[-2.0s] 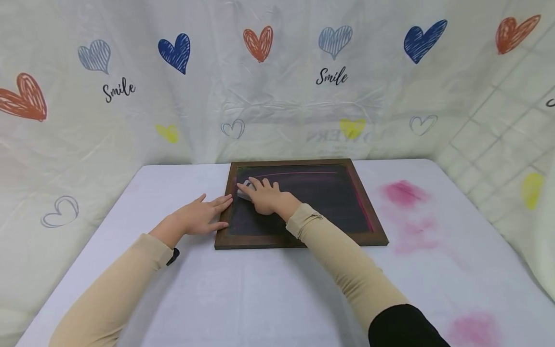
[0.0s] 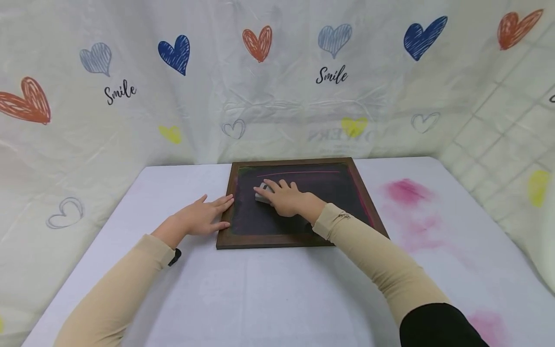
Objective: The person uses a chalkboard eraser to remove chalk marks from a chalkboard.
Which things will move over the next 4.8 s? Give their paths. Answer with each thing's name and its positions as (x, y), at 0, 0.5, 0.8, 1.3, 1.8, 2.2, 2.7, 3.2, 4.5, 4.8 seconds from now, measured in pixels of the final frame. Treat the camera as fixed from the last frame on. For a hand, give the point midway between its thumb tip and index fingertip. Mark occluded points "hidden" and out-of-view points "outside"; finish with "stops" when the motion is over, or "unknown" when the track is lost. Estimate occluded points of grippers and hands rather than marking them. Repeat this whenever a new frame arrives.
small gray chalkboard eraser: (263, 193) (307, 176) (333, 170) (335, 167) (307, 167) (271, 171) (247, 176) (296, 168) (267, 170) (240, 177)
right hand: (270, 195) (313, 176) (340, 170) (341, 168) (311, 167) (275, 173) (254, 179) (302, 169) (271, 171) (246, 181)

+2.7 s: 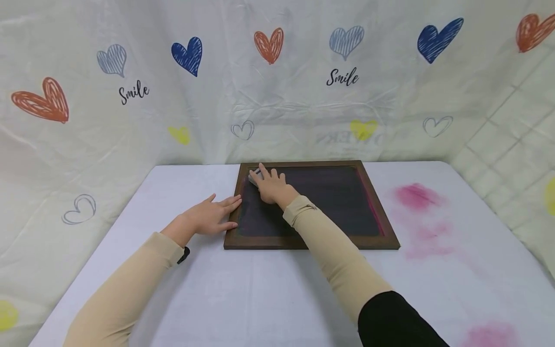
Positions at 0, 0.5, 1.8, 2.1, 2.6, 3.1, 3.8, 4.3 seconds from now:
small gray chalkboard eraser: (256, 176) (305, 170) (275, 171) (248, 178) (287, 169) (280, 170) (289, 169) (341, 166)
right hand: (263, 179) (310, 170) (279, 172) (254, 182) (292, 170) (284, 172) (295, 170) (347, 167)

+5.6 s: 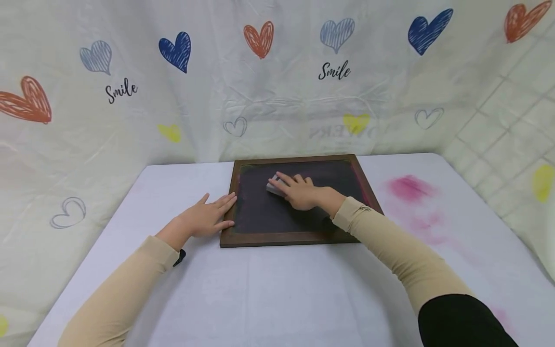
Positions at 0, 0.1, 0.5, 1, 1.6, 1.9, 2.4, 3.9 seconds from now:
small gray chalkboard eraser: (277, 186) (292, 176) (323, 164) (310, 170) (272, 211) (276, 209) (315, 175) (363, 165)
right hand: (284, 189) (299, 179) (331, 165) (316, 173) (281, 216) (284, 213) (322, 177) (373, 163)

